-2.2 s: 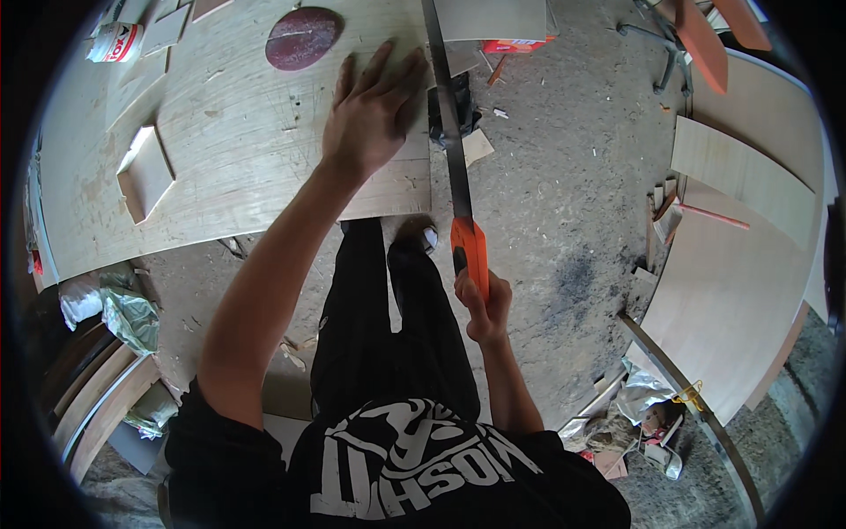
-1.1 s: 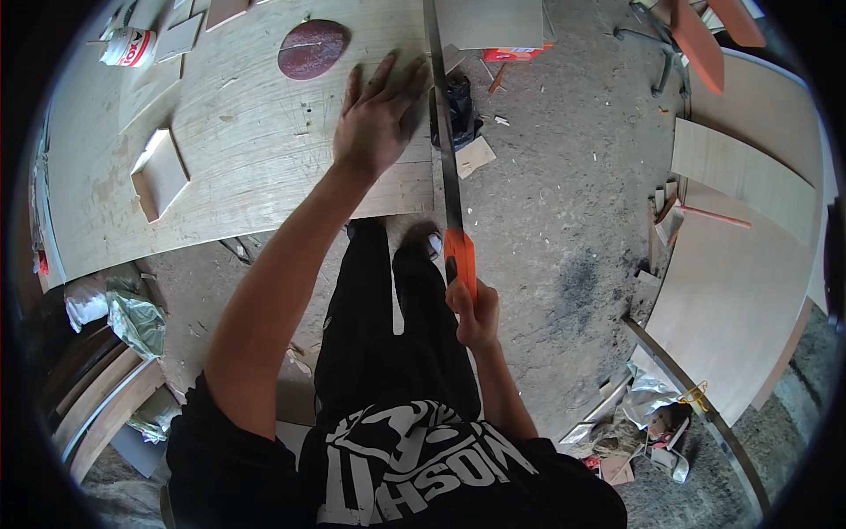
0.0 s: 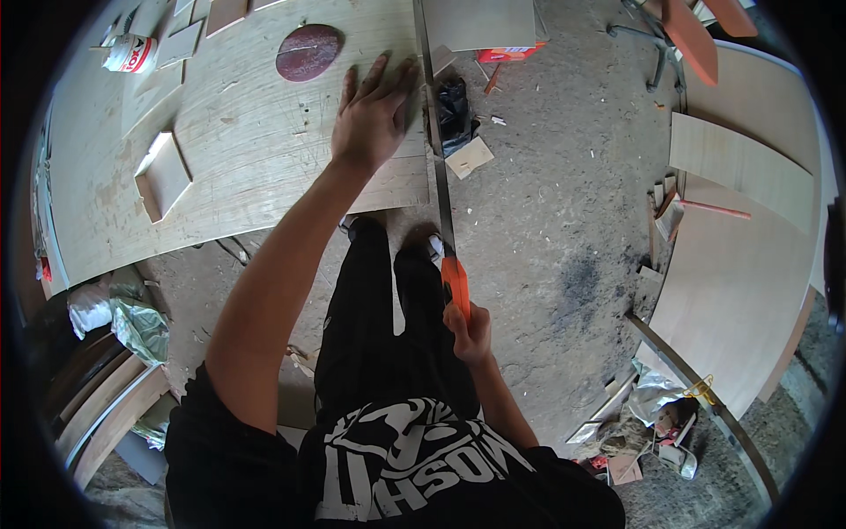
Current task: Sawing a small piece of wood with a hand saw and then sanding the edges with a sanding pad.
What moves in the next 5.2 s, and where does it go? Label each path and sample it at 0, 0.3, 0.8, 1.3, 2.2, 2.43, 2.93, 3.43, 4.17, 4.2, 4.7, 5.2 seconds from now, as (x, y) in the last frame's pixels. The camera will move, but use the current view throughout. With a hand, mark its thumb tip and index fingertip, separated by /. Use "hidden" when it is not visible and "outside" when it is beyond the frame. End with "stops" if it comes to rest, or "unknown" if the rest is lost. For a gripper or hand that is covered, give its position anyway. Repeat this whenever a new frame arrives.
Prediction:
hand saw with orange handle: (439, 165) (431, 180) (460, 197) (444, 103) (441, 131) (435, 145) (479, 141) (436, 108) (438, 114) (438, 114) (435, 120) (430, 152)
left hand: (400, 98)/(417, 67) (400, 98)/(417, 68) (404, 94)/(415, 69) (410, 96)/(416, 68) (411, 103)/(420, 72) (413, 103)/(420, 72) (415, 103)/(420, 84) (412, 108)/(426, 84) (407, 111)/(421, 86) stops
right hand: (448, 310)/(449, 323) (445, 319)/(448, 328) (462, 339)/(463, 345) (455, 192)/(451, 219) (451, 224)/(450, 250) (435, 260)/(437, 280) (469, 266)/(463, 287) (454, 211)/(451, 240) (452, 212)/(449, 236) (453, 212)/(450, 236) (447, 210)/(450, 232) (440, 264)/(443, 276)

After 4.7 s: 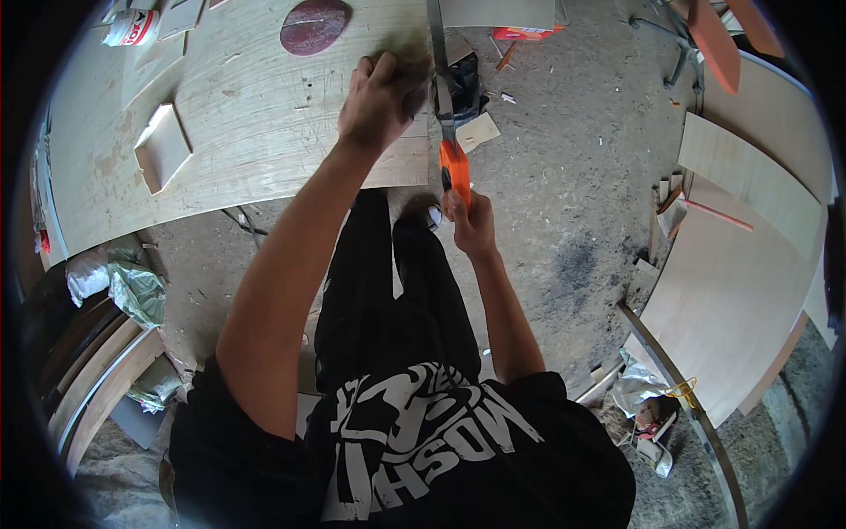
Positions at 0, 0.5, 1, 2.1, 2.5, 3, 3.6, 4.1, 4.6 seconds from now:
hand saw with orange handle: (444, 99) (436, 128) (457, 201) (447, 88) (445, 108) (445, 101) (451, 81) (447, 82) (445, 107)
right hand: (449, 190)/(450, 212) (438, 240)/(439, 252) (452, 276)/(456, 283) (453, 172)/(450, 201) (444, 198)/(445, 208) (450, 195)/(449, 203) (455, 162)/(452, 185) (448, 166)/(444, 184) (440, 197)/(439, 209)

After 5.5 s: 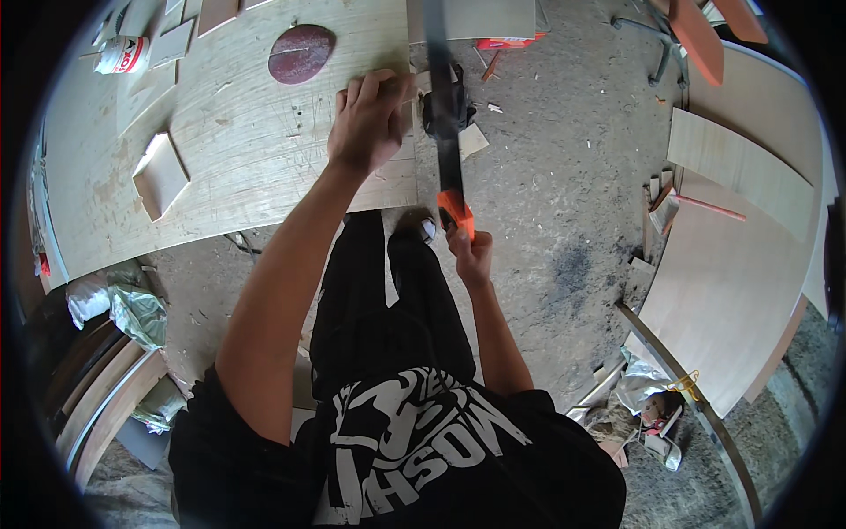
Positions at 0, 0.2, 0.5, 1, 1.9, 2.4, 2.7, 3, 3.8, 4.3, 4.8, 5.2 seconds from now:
hand saw with orange handle: (446, 132) (428, 113) (432, 104) (430, 121) (474, 132) (444, 120) (305, 34) (258, 62) (212, 85) stops
small strip of wood: (418, 83) (414, 83) (417, 84) (420, 86) (418, 72) (302, 151) (206, 171) (155, 155) (193, 89) (231, 64) (173, 117) (134, 160)
round maroon sanding pad: (301, 54) (301, 54) (301, 54) (301, 54) (301, 54) (301, 54) (301, 54) (301, 54) (301, 54) (301, 54) (298, 52) (323, 73)
left hand: (396, 108)/(412, 78) (399, 111)/(411, 79) (395, 115)/(417, 84) (394, 117)/(413, 83) (405, 100)/(407, 68) (294, 164)/(301, 154) (203, 194)/(212, 188) (156, 178)/(160, 170) (183, 114)/(199, 109) (230, 73)/(238, 75) (182, 132)/(197, 127) (129, 198)/(169, 135)
right hand: (457, 228)/(455, 248) (444, 203)/(441, 219) (441, 185)/(438, 198) (447, 215)/(446, 224) (475, 253)/(469, 269) (440, 215)/(446, 236) (318, 156)/(343, 161) (259, 157)/(277, 151) (198, 101)/(204, 111) (404, 40)/(394, 52) (315, 60)/(350, 12) (324, 76)/(356, 33)

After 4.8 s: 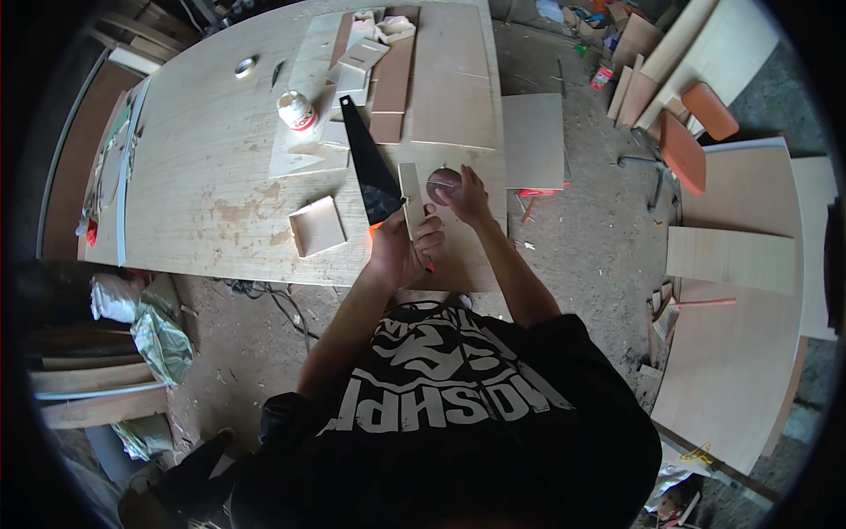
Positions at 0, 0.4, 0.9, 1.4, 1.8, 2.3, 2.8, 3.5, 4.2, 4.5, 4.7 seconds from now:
small strip of wood: (411, 197) (374, 205) (414, 204) (439, 206) (446, 203) (471, 213) (517, 233) (523, 237) (525, 242) (554, 230) (553, 240)
round maroon sanding pad: (444, 186) (448, 203) (446, 168) (461, 181) (467, 176) (466, 207) (550, 217) (562, 231) (570, 236) (600, 230) (587, 232)
left hand: (410, 208)/(430, 210) (367, 224)/(402, 205) (420, 208)/(421, 221) (435, 209)/(434, 217) (440, 209)/(441, 215) (461, 221)/(466, 228) (511, 259)/(502, 240) (522, 239)/(524, 235) (522, 244)/(533, 234) (516, 250)/(544, 232) (529, 259)/(551, 238)
right hand: (442, 193)/(466, 166) (439, 204)/(462, 179) (454, 193)/(445, 170) (471, 204)/(457, 179) (474, 203)/(464, 180) (482, 228)/(472, 204) (531, 239)/(527, 215) (547, 245)/(546, 224) (565, 244)/(565, 220) (604, 234)/(592, 218) (588, 238)/(575, 220)

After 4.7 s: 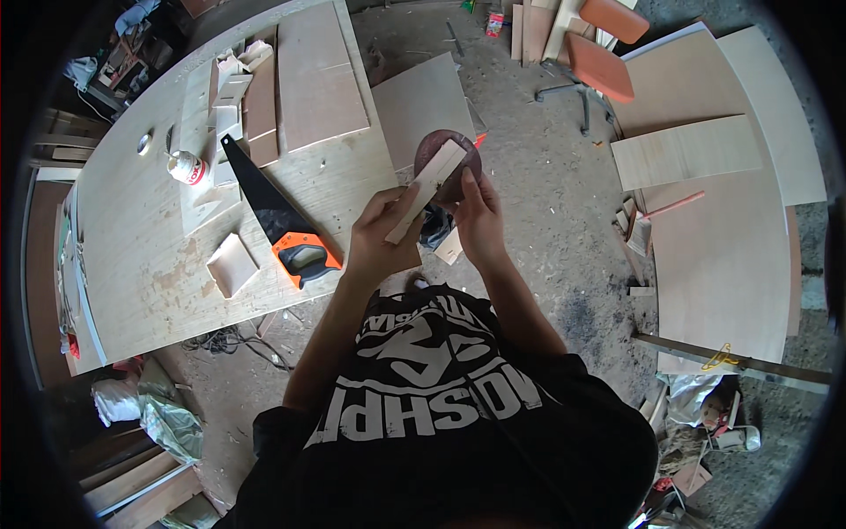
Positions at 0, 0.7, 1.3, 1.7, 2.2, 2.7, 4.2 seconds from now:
hand saw with orange handle: (272, 212) (272, 212) (272, 207) (295, 209) (541, 213) (439, 215) (413, 209)
small strip of wood: (426, 190) (323, 238) (268, 276) (272, 230) (418, 215) (400, 200) (406, 205)
round maroon sanding pad: (448, 165) (367, 194) (356, 176) stops
left hand: (411, 220)/(420, 188) (324, 252)/(327, 250) (267, 286)/(265, 276) (262, 249)/(267, 239) (399, 211)/(401, 209) (397, 219)/(394, 213) (394, 198)/(390, 193)
right hand: (470, 173)/(450, 160) (376, 189)/(378, 196) (301, 281)/(294, 242) (326, 245)/(342, 224) (505, 277)/(490, 294) (457, 277)/(458, 274) (428, 256)/(436, 239)

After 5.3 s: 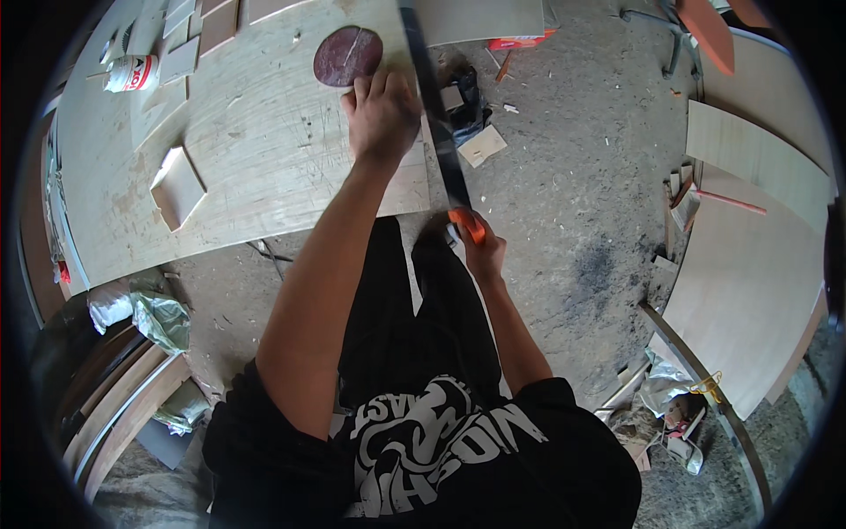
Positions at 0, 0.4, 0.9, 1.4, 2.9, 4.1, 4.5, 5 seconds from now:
hand saw with orange handle: (442, 139) (433, 118) (445, 117) (432, 113) (433, 120) (444, 145) (435, 109) (434, 120)
right hand: (457, 220)/(467, 202) (443, 197)/(456, 177) (449, 192)/(463, 175) (442, 185)/(457, 167) (444, 174)/(459, 153) (468, 229)/(478, 211) (455, 184)/(467, 164) (461, 202)/(470, 184)

